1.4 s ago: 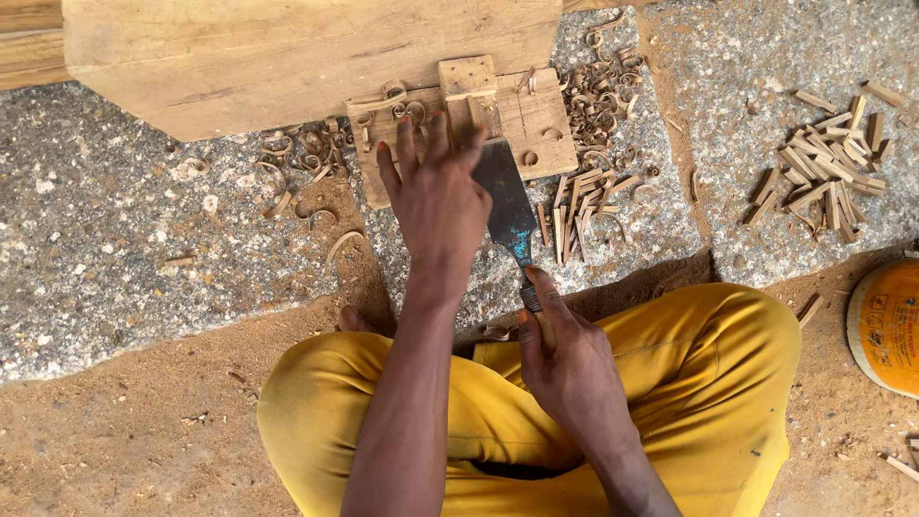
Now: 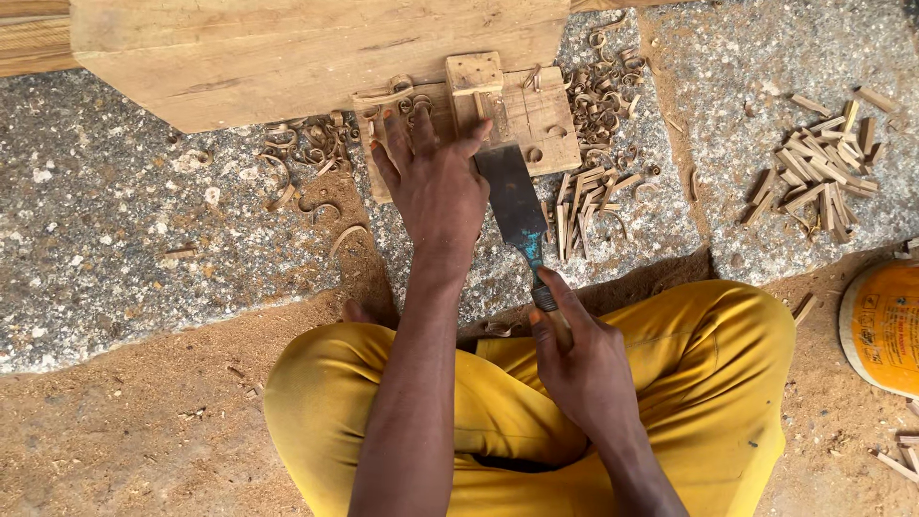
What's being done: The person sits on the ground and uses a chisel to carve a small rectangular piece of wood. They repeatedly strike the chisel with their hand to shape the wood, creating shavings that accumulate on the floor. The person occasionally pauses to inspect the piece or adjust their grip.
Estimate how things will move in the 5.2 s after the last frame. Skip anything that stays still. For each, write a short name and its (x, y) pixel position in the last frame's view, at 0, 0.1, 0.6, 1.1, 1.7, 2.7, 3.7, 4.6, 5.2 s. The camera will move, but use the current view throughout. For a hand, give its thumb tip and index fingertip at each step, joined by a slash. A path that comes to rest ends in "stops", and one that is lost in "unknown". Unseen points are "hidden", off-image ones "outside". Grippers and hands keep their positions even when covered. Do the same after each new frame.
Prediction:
wide chisel with wooden handle: (530, 244) (525, 240) (522, 236) (519, 231) (497, 186) (528, 234) (503, 201) (546, 245) (558, 243)
left hand: (461, 168)/(486, 129) (456, 171)/(486, 129) (458, 171)/(484, 126) (464, 175)/(482, 124) (485, 191)/(493, 150) (467, 172)/(487, 135) (481, 174)/(503, 139) (464, 154)/(487, 125) (489, 146)/(489, 128)
right hand: (533, 317)/(543, 270) (530, 315)/(538, 268) (524, 313)/(533, 263) (525, 305)/(530, 254) (502, 261)/(507, 210) (532, 308)/(539, 260) (502, 268)/(508, 217) (550, 317)/(559, 270) (554, 317)/(569, 266)

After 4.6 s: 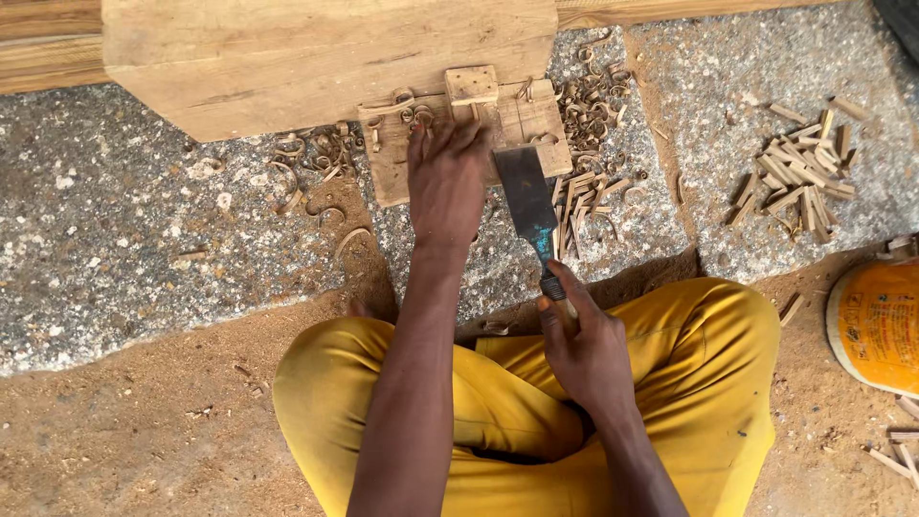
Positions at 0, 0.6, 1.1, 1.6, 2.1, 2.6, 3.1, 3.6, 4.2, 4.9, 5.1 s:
wide chisel with wooden handle: (540, 240) (552, 238) (549, 238) (541, 237) (535, 227) (533, 224) (508, 197) (572, 230) (540, 227) (516, 206) (508, 199)
left hand: (464, 159)/(485, 131) (486, 150)/(486, 134) (488, 149)/(492, 135) (469, 155)/(491, 127) (476, 167)/(488, 129) (513, 206)/(515, 178) (488, 165)/(499, 138) (474, 166)/(490, 119) (470, 164)/(488, 130) (473, 177)/(498, 162) (480, 166)/(496, 152)
right hand: (546, 307)/(553, 263) (549, 308)/(563, 260) (548, 306)/(561, 263) (543, 304)/(554, 263) (540, 296)/(548, 251) (535, 291)/(543, 245) (512, 258)/(521, 209) (572, 299)/(586, 260) (544, 298)/(555, 253) (519, 272)/(526, 228) (512, 267)/(517, 222)

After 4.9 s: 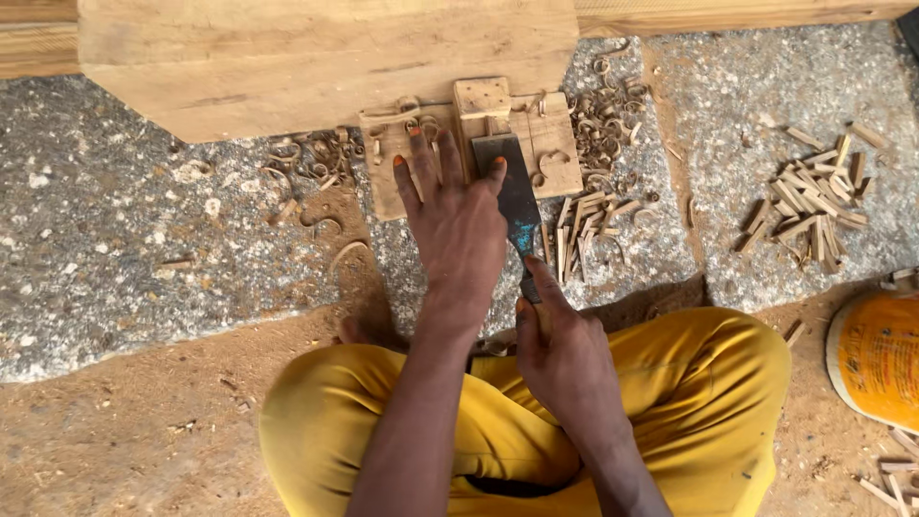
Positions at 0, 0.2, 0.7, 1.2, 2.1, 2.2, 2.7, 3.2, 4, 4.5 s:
wide chisel with wooden handle: (521, 234) (514, 227) (557, 230) (553, 268) (528, 242) (529, 239) (529, 215) (557, 270) (544, 262) (541, 256)
left hand: (474, 195)/(501, 179) (482, 184)/(500, 169) (491, 191)/(494, 123) (487, 174)/(499, 143) (497, 223)/(509, 192) (495, 207)/(514, 184) (493, 199)/(512, 164) (488, 176)/(507, 154) (482, 185)/(501, 152) (497, 215)/(520, 189)
right hand: (522, 308)/(531, 258) (515, 302)/(522, 252) (550, 302)/(560, 256) (551, 343)/(563, 297) (530, 317)/(541, 263) (528, 315)/(538, 263) (525, 289)/(535, 234) (559, 345)/(568, 297) (543, 337)/(554, 286) (546, 336)/(551, 276)

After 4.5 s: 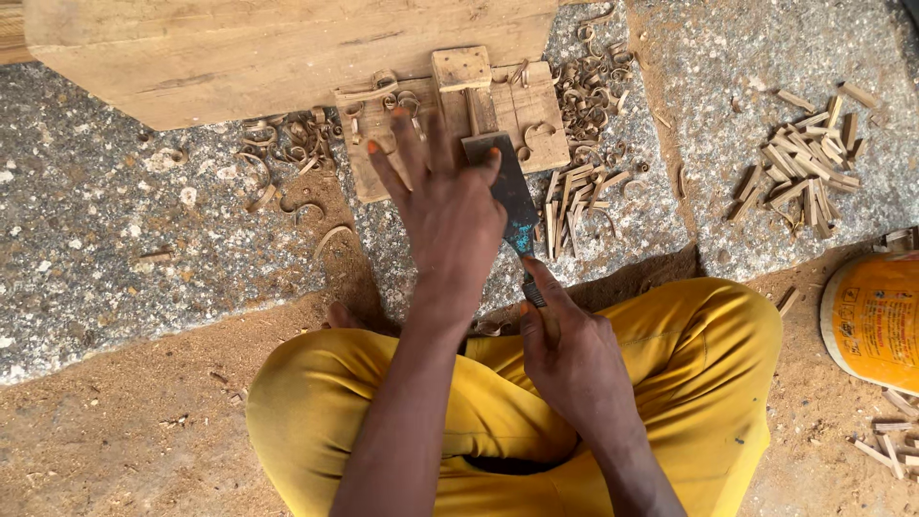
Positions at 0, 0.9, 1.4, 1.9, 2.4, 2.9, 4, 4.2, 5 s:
wide chisel with wooden handle: (518, 234) (508, 220) (501, 188) (530, 240) (524, 235) (512, 221) (547, 258) (545, 249) (549, 249)
left hand: (475, 195)/(498, 168) (480, 182)/(493, 154) (468, 154)/(479, 112) (460, 153)/(475, 119) (456, 159)/(469, 119) (470, 176)/(493, 148) (476, 151)/(484, 134) (473, 146)/(500, 120) (480, 145)/(491, 122)
right hand: (526, 314)/(529, 254) (507, 290)/(514, 233) (506, 265)/(512, 214) (534, 313)/(545, 266) (527, 307)/(536, 258) (514, 292)/(521, 241) (545, 329)/(560, 287) stops

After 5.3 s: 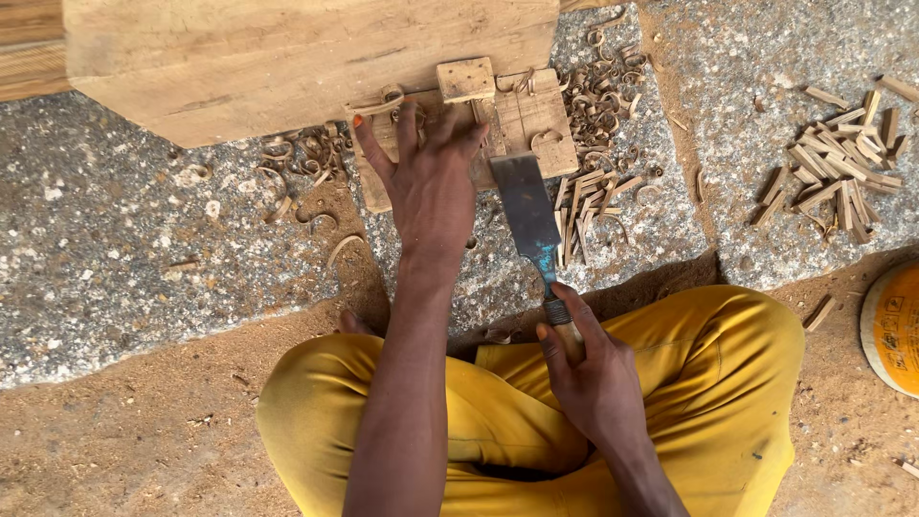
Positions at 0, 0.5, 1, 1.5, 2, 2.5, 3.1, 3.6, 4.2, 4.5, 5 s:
wide chisel with wooden handle: (543, 254) (529, 240) (512, 215) (500, 202) (552, 263) (554, 264) (552, 260) (537, 244) (515, 226) (507, 214) (511, 210)
left hand: (461, 156)/(486, 133) (461, 173)/(479, 133) (481, 186)/(489, 189) (462, 176)/(488, 145) (472, 167)/(483, 127) (469, 165)/(486, 135) (469, 171)/(484, 135) (457, 169)/(480, 135) (459, 182)/(490, 149) (460, 167)/(486, 142) (456, 177)/(470, 123)
right hand: (542, 330)/(557, 287) (533, 312)/(544, 264) (520, 286)/(524, 235) (498, 272)/(505, 220) (554, 334)/(565, 287) (556, 337)/(566, 290) (554, 335)/(563, 289) (543, 316)/(551, 272) (523, 294)/(526, 243) (512, 283)/(513, 230) (515, 282)/(519, 232)

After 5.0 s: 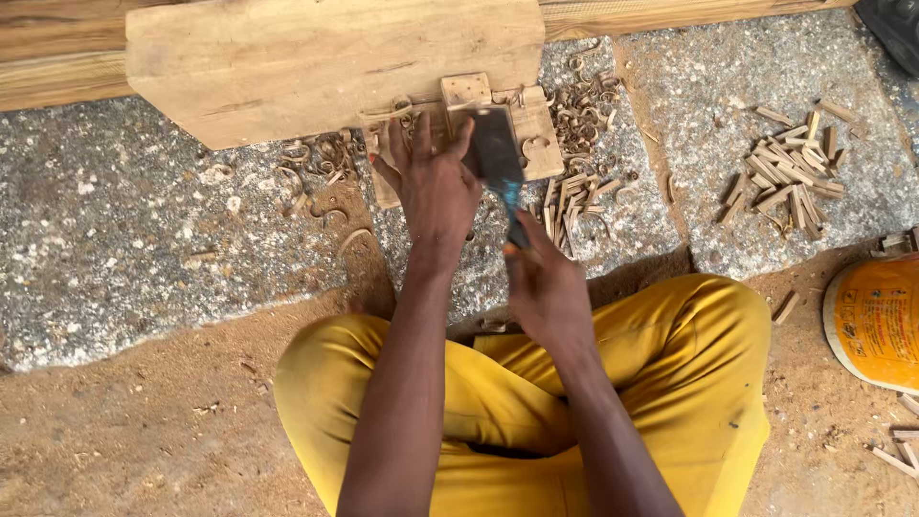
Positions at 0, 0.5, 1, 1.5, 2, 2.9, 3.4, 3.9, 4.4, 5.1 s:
wide chisel with wooden handle: (508, 192) (562, 274) (710, 223) (683, 197) (677, 198) (613, 277) (584, 241) (565, 235) stops
small shaved wooden stick: (475, 124) (481, 129) (488, 134) (539, 187) (554, 199) hidden hidden hidden hidden hidden
small rectangular wooden stick: hidden hidden hidden hidden hidden hidden hidden hidden (800, 181) (600, 265)
left hand: (459, 172)/(471, 125) (477, 144)/(484, 123) (493, 147)/(475, 110) (546, 180)/(536, 158) (561, 186)/(558, 181) (620, 269)/(627, 257) (608, 254)/(601, 250) (591, 229)/(576, 242) (578, 240)/(571, 240) (591, 248)/(604, 233)
right hand: (513, 255)/(516, 213) (564, 332)/(570, 300) (694, 283)/(702, 246) (686, 251)/(697, 227) (678, 250)/(696, 227) (609, 315)/(608, 288) (635, 293)/(632, 274) (790, 199)/(794, 204) (799, 201)/(792, 194) (610, 279)/(587, 272)

